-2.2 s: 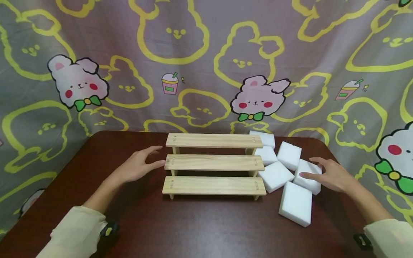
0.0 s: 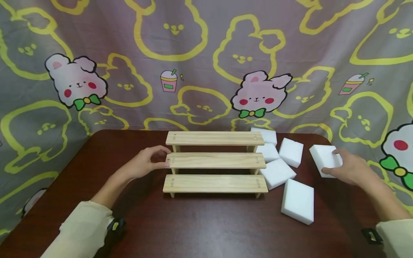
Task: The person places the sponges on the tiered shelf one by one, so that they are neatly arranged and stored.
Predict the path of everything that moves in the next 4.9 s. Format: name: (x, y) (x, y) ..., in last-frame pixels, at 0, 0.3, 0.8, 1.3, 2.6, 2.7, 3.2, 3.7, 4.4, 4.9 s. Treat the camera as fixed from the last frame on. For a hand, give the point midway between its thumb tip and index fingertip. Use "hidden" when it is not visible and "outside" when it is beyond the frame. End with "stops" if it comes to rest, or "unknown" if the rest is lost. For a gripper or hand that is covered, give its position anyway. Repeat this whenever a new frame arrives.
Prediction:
white sponge block: hidden (321, 149) (304, 141) (291, 138) (268, 135) (267, 135) (258, 136) (252, 134) (242, 135) (234, 134)

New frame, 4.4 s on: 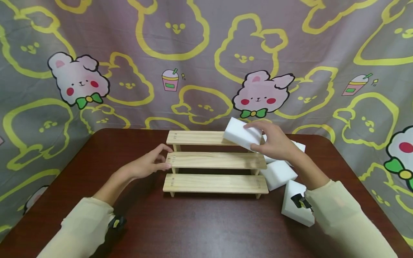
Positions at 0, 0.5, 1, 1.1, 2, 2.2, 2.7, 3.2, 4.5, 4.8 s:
white sponge block: (243, 135) (235, 134) (229, 131) (229, 131) (219, 133) (218, 133) (208, 131) (199, 132) (195, 132) (195, 132)
right hand: (248, 136) (242, 135) (237, 132) (236, 131) (226, 132) (224, 132) (215, 132) (205, 132) (200, 132) (200, 131)

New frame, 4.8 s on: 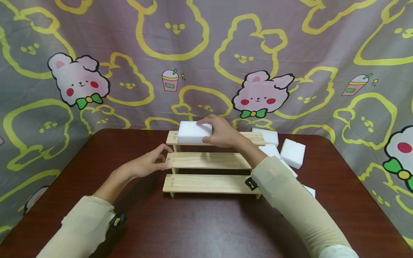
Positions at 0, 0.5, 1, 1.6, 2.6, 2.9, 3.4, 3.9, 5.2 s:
right hand: (200, 132) (201, 132) (201, 132) (209, 129) (226, 135) (234, 135) (250, 139) (268, 143) (290, 169)

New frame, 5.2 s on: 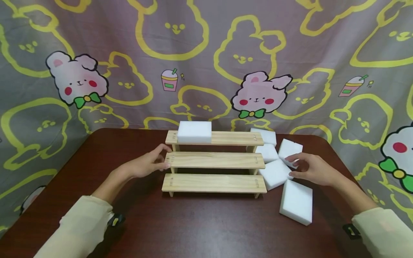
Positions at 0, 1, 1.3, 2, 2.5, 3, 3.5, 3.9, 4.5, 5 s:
white sponge block: (276, 173) (276, 174) (275, 174) (276, 172) (279, 167) (284, 162) (289, 157) (292, 145) (289, 134) (281, 129)
right hand: (288, 169) (278, 173) (277, 173) (278, 172) (281, 168) (288, 162) (293, 156) (296, 144) (296, 134) (291, 130)

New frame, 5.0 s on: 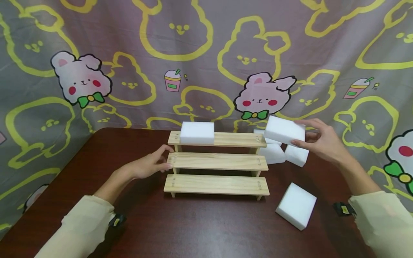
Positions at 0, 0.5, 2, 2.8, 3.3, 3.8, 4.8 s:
white sponge block: (285, 131) (278, 134) (259, 136) (248, 134) (246, 134) (244, 134) (241, 134)
right hand: (295, 132) (288, 134) (268, 137) (257, 135) (254, 134) (252, 134) (248, 134)

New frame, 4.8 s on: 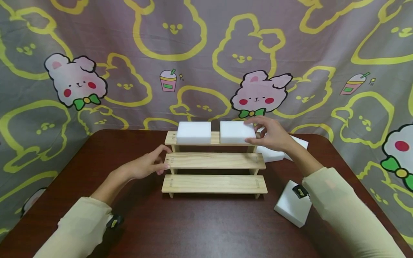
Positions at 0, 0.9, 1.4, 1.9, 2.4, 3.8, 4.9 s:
white sponge block: (294, 204) (294, 204) (294, 204) (294, 204) (294, 204) (294, 204) (288, 186)
right hand: (245, 133) (245, 133) (247, 132) (254, 132) (264, 136) (282, 174) (288, 179)

